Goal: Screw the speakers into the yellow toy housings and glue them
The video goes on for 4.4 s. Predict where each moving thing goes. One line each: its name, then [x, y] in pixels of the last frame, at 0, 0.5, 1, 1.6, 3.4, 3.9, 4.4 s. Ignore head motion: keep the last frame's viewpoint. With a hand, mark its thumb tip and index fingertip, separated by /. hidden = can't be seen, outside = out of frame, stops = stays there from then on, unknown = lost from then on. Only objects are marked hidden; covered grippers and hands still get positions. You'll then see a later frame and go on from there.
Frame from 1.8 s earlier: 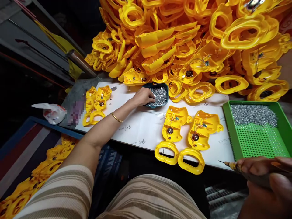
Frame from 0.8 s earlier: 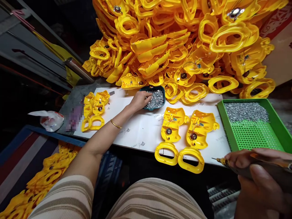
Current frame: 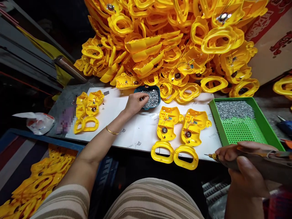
electric screwdriver: [260, 165] [277, 190] [266, 185] [267, 185] hidden hidden hidden
left hand: [148, 99]/[150, 99] [181, 157]/[180, 155] [181, 158]/[182, 156] [185, 160]/[185, 160] [183, 152]/[183, 147] [156, 107]/[157, 102] [148, 96]/[149, 99]
right hand: [234, 149]/[242, 141] [267, 190]/[265, 173] [244, 179]/[244, 162] [245, 183]/[237, 162] unknown

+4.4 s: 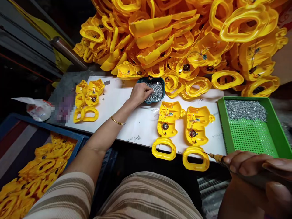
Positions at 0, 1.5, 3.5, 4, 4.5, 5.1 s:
electric screwdriver: hidden [270, 184] [275, 144] hidden hidden [275, 192]
left hand: [152, 90]/[152, 93] [180, 151]/[178, 151] [180, 168]/[194, 157] [189, 174]/[200, 160] [153, 94]/[154, 93] [155, 93]/[156, 94]

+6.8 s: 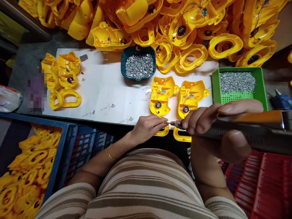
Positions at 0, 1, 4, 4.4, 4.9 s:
electric screwdriver: [249, 129] [234, 126] [237, 139] [279, 149] [277, 135]
left hand: [167, 124]/[168, 122] [169, 126]/[170, 126] [146, 67]/[148, 68] [148, 63]/[145, 63] [159, 98]/[164, 90]
right hand: [230, 136]/[230, 114] [207, 132]/[194, 109] [247, 136]/[240, 123] [250, 149]/[253, 132] [261, 136]/[266, 121]

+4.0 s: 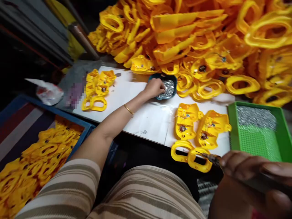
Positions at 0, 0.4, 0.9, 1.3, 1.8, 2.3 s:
electric screwdriver: [260, 179] outside outside outside [279, 167] [272, 167]
left hand: [165, 91]/[166, 92] [167, 88]/[164, 88] [174, 120]/[179, 114] [178, 140]/[188, 123] [182, 144]/[185, 136] [183, 146]/[185, 148]
right hand: [270, 178]/[261, 163] [276, 194]/[276, 176] [286, 182]/[288, 167] [287, 177]/[274, 156] [263, 168]/[257, 150] [252, 169]/[245, 151]

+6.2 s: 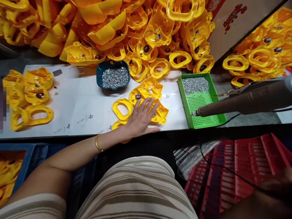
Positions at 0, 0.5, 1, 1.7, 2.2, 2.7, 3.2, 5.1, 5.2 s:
blue hot glue gun: hidden [192, 128] [188, 131] [187, 131] [187, 130] [189, 129] [194, 117] hidden [181, 102]
yellow toy housing with speaker: [146, 119] [141, 121] [139, 122] [139, 122] [140, 122] [139, 120] [142, 121] stops
left hand: [159, 128]/[158, 105] [155, 130]/[156, 105] [161, 129]/[158, 105] [162, 128]/[158, 105] [162, 129]/[158, 106] [162, 130]/[158, 106] [161, 101]/[157, 78] [155, 106]/[158, 82] [155, 106]/[158, 82]

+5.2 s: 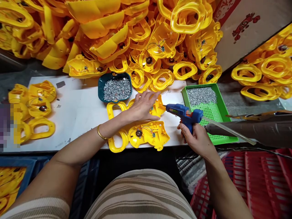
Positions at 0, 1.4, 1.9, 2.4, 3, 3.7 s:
blue hot glue gun: [185, 116] [281, 170] [259, 152] [234, 131] stops
yellow toy housing with speaker: [142, 135] [140, 138] [141, 131] [144, 129] [144, 131] [144, 133]
left hand: [157, 117]/[160, 93] [130, 134]/[135, 120] [137, 138]/[130, 118] [141, 138]/[134, 121] [141, 138]/[135, 122] [153, 131]/[154, 131]
right hand: [179, 124]/[182, 131] [255, 147]/[237, 147] unknown

